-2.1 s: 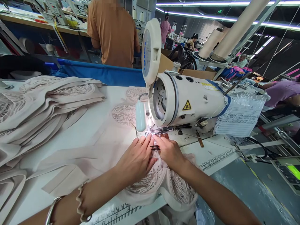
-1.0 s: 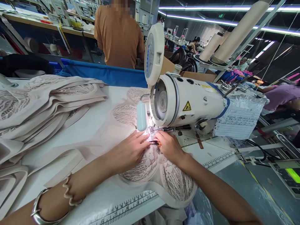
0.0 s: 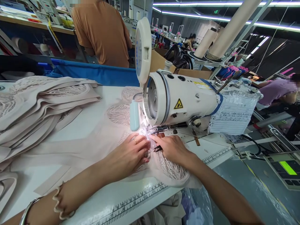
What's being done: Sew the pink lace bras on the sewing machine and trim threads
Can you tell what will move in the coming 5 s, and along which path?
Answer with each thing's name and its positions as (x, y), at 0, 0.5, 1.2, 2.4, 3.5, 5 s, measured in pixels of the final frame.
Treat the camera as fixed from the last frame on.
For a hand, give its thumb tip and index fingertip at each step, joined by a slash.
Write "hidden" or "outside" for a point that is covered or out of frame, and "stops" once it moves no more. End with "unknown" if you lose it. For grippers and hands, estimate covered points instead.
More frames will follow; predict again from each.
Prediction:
pink lace bra: (152, 159) (151, 154) (152, 151) (151, 147) (152, 143) (152, 143)
pink lace bra: (129, 95) (129, 95) (129, 95) (129, 95) (73, 98) outside
black thread snips: (158, 149) (158, 146) (163, 145) (163, 145) (138, 170) outside
left hand: (148, 155)/(148, 155) (150, 160)/(146, 149) (149, 155)/(149, 145) (149, 149)/(148, 143) outside/(36, 60) outside
right hand: (164, 146)/(150, 137) (162, 143)/(150, 138) (161, 140)/(156, 139) (166, 139)/(153, 140) (125, 168)/(130, 184) outside

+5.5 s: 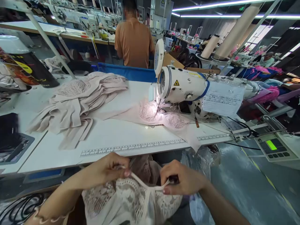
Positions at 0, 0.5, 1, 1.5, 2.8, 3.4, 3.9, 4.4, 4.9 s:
pink lace bra: (138, 201) (143, 206) (142, 215) (138, 223) (148, 196) (144, 187) (144, 184) (148, 198) (154, 193)
black thread snips: (172, 180) (171, 159) (173, 161) (167, 193) (188, 188) (187, 174) (184, 166) (166, 183) (176, 171)
left hand: (133, 174)/(120, 184) (128, 164)/(118, 177) (126, 168)/(116, 182) unknown
right hand: (162, 194)/(165, 192) (166, 163)/(171, 168) (169, 169)/(172, 171) (160, 212)/(163, 205) (172, 194)/(176, 196) (174, 167)/(179, 174) (171, 165)/(174, 169) (156, 184)/(160, 186) (162, 177)/(164, 168)

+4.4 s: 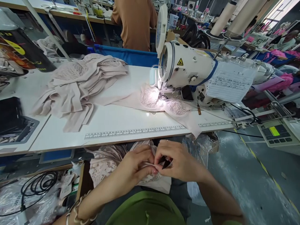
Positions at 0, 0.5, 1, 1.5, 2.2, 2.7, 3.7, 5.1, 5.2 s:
pink lace bra: (148, 172) (151, 169) (150, 166) (143, 163) (145, 161) (145, 160) (148, 158) (161, 161) (162, 161)
black thread snips: (165, 162) (176, 153) (183, 149) (186, 147) (189, 145) (190, 144) (184, 148) (181, 145) (181, 145)
left hand: (156, 168)/(154, 168) (154, 155)/(151, 165) (146, 154)/(147, 158) (131, 149)/(130, 150) (133, 150)/(129, 151) (131, 148)/(130, 148) (169, 151)/(169, 159) (171, 145)/(171, 147) (172, 145)/(171, 147)
right hand: (156, 163)/(159, 165) (161, 158)/(163, 150) (171, 147)/(172, 149) (186, 143)/(187, 146) (179, 144)/(181, 146) (179, 141)/(182, 141) (171, 151)/(174, 149) (178, 142)/(177, 145) (184, 138)/(177, 145)

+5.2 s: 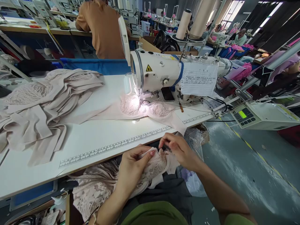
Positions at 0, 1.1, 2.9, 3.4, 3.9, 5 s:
pink lace bra: (150, 169) (151, 169) (125, 162) (130, 166) (150, 150) hidden
black thread snips: (164, 149) (156, 148) hidden hidden (161, 102) (152, 113)
left hand: (156, 150)/(157, 152) (157, 152)/(159, 153) outside/(85, 216) (127, 174)/(127, 170) (137, 117)/(142, 117) (132, 109)/(140, 110)
right hand: (164, 141)/(161, 149) (153, 152)/(156, 149) unknown

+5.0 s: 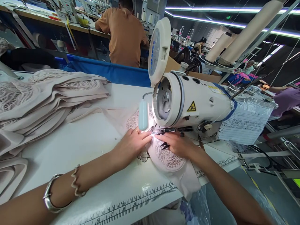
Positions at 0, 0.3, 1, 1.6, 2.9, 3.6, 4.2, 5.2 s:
pink lace bra: (154, 142) (152, 142) (154, 144) (146, 150) (139, 143) (142, 142) (137, 140) (132, 135)
black thread snips: (165, 146) (163, 146) (164, 147) (162, 148) (165, 151) (168, 154) stops
left hand: (140, 140)/(150, 141) (141, 135)/(149, 139) (151, 150)/(155, 140) (144, 138)/(153, 139) (146, 147)/(154, 149) (146, 144)/(147, 149) (148, 146)/(149, 146) (147, 151)/(158, 148)
right hand: (168, 143)/(155, 137) (166, 145)/(159, 142) (167, 142)/(153, 138) (165, 142)/(155, 138) (166, 142)/(157, 145) (161, 146)/(157, 150) stops

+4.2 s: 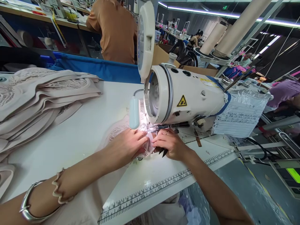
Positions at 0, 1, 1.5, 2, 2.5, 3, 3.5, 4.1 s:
pink lace bra: (131, 139) (126, 134) (123, 128) (120, 119) (116, 117) stops
pink lace bra: (30, 86) (30, 86) (30, 86) (30, 86) (30, 86) hidden hidden outside
black thread snips: (163, 151) (165, 150) (162, 146) (162, 145) (166, 160) (167, 174) (164, 178) (158, 185)
left hand: (143, 144)/(144, 144) (142, 149)/(153, 145) (136, 143)/(149, 140) (136, 132)/(144, 131) (52, 104)/(37, 91) outside outside/(15, 170) outside/(128, 222)
right hand: (157, 143)/(153, 148) (156, 143)/(155, 148) (163, 138)/(154, 143) (167, 139)/(155, 142) (172, 154)/(157, 157) (175, 170)/(155, 168) outside (144, 191)/(144, 191)

